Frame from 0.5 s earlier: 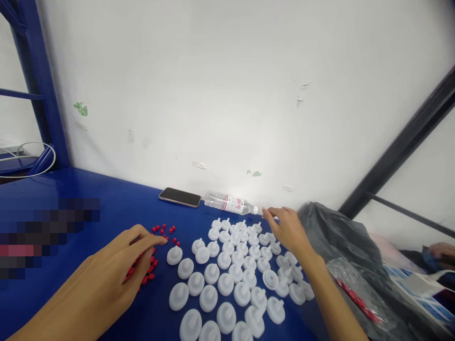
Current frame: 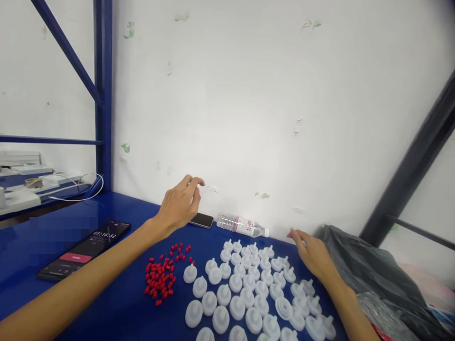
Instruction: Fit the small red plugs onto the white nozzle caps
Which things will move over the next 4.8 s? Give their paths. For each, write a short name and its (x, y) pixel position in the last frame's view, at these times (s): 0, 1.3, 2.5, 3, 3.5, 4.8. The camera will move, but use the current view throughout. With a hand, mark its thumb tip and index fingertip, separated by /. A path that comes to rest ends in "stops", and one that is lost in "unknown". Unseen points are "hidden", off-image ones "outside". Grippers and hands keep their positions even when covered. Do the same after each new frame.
left hand: (196, 192)/(202, 188) (175, 215)/(179, 215) (170, 214)/(176, 210) (167, 217)/(169, 217) (166, 220)/(169, 220) (170, 217)/(162, 206)
right hand: (292, 232)/(288, 239) (288, 235)/(276, 244) (289, 235)/(276, 247) (287, 235)/(277, 247) (289, 237)/(279, 250) (276, 241)/(275, 240)

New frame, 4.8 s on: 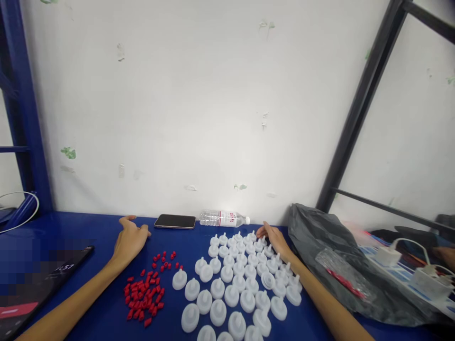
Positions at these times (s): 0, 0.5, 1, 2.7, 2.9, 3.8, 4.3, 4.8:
left hand: (146, 227)/(134, 217) (150, 223)/(145, 220) (159, 230)/(157, 226) unknown

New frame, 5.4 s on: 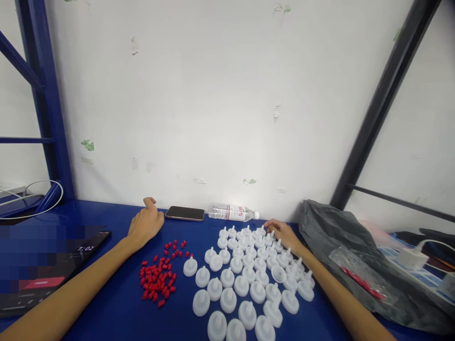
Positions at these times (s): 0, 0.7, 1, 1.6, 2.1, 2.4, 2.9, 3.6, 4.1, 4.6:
white nozzle cap: hidden hidden hidden hidden hidden hidden hidden (244, 231) (232, 253) (233, 256)
small red plug: hidden hidden hidden hidden hidden hidden (172, 220) (202, 219) (223, 251) (225, 254)
left hand: (158, 211)/(153, 204) (157, 210)/(152, 202) (158, 209)/(153, 202) (178, 235)/(173, 237) (179, 242)/(174, 244) (177, 241)/(174, 244) (177, 227)/(174, 229) (204, 217)/(204, 219) (225, 250)/(224, 253) (226, 252)/(228, 256)
right hand: (264, 227)/(264, 224) (265, 226)/(264, 223) (264, 226)/(264, 223) (266, 223)/(264, 222) (269, 226)/(267, 232) (266, 223)/(268, 232) unknown

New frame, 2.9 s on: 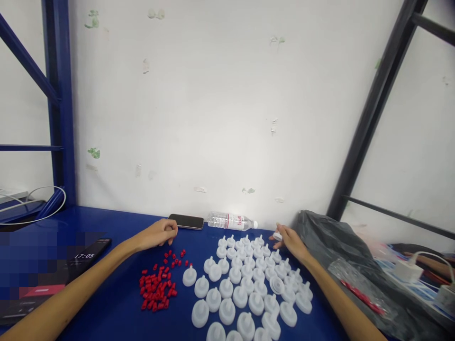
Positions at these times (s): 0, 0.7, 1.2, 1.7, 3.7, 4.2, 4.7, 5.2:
white nozzle cap: hidden (244, 240) (234, 261) (236, 264) (221, 244) (191, 232) (186, 240) (188, 238)
small red plug: (173, 228) (203, 227) (226, 259) (228, 262) hidden hidden (188, 233) (189, 232)
left hand: (178, 235)/(175, 237) (205, 226)/(205, 228) (225, 259)/(224, 262) (226, 261)/(227, 266) unknown

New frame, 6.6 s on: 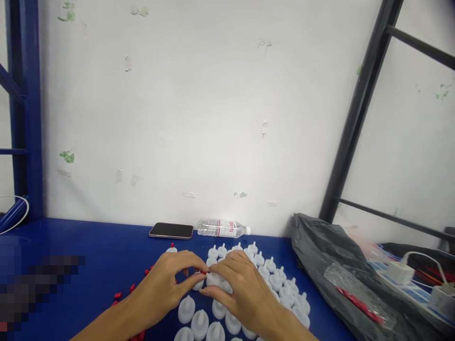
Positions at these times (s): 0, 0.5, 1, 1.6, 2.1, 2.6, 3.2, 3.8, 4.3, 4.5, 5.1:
white nozzle cap: (215, 279) (213, 273) (213, 272) (211, 280) (211, 255) (154, 249) hidden hidden hidden hidden (156, 258)
white nozzle cap: (197, 282) (197, 282) (197, 282) (197, 282) (197, 282) (197, 282) (197, 282) (212, 278) (209, 282) (210, 282) (211, 269)
small red plug: (205, 273) (204, 270) (202, 272) (200, 278) hidden hidden hidden hidden hidden hidden (157, 250)
small red plug: hidden hidden hidden hidden hidden hidden hidden (175, 254) (198, 265) (200, 266) (204, 273)
left hand: (204, 274)/(208, 278) (203, 272)/(206, 275) (196, 272)/(196, 287) (186, 283)/(194, 297) (195, 254)/(199, 261) (147, 242)/(154, 251) (167, 260)/(164, 264) (175, 256)/(176, 260) (202, 264)/(198, 267) (204, 267)/(200, 270) (206, 276)/(206, 259)
right hand: (204, 294)/(206, 274) (210, 291)/(207, 263) (208, 290)/(209, 262) (206, 301)/(207, 276) (217, 271)/(216, 244) (210, 297)/(196, 283) (204, 311)/(191, 282) (207, 290)/(205, 279) (206, 293)/(201, 289) (206, 293)/(201, 288) (215, 281)/(215, 282)

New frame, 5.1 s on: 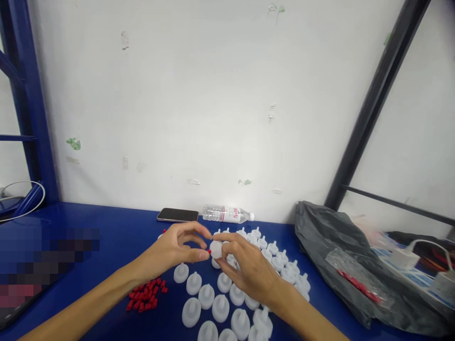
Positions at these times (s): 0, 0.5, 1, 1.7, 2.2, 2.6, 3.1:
white nozzle cap: (216, 249) (210, 257) (158, 212) (151, 232) hidden hidden hidden
white nozzle cap: hidden hidden (217, 261) (217, 261) (223, 254) (226, 252) (227, 252)
small red plug: hidden hidden hidden hidden hidden (164, 242) (176, 233)
left hand: (211, 255)/(211, 240) (215, 270)/(223, 243) (171, 209)/(170, 210) (162, 216)/(162, 220) (173, 222)/(168, 230) (165, 241)/(163, 245) (180, 234)/(178, 239)
right hand: (220, 260)/(219, 260) (216, 263)/(213, 270) (222, 255)/(217, 253) (221, 256)/(218, 260) (224, 252)/(222, 255) (223, 255)/(222, 254) (219, 255)/(219, 247)

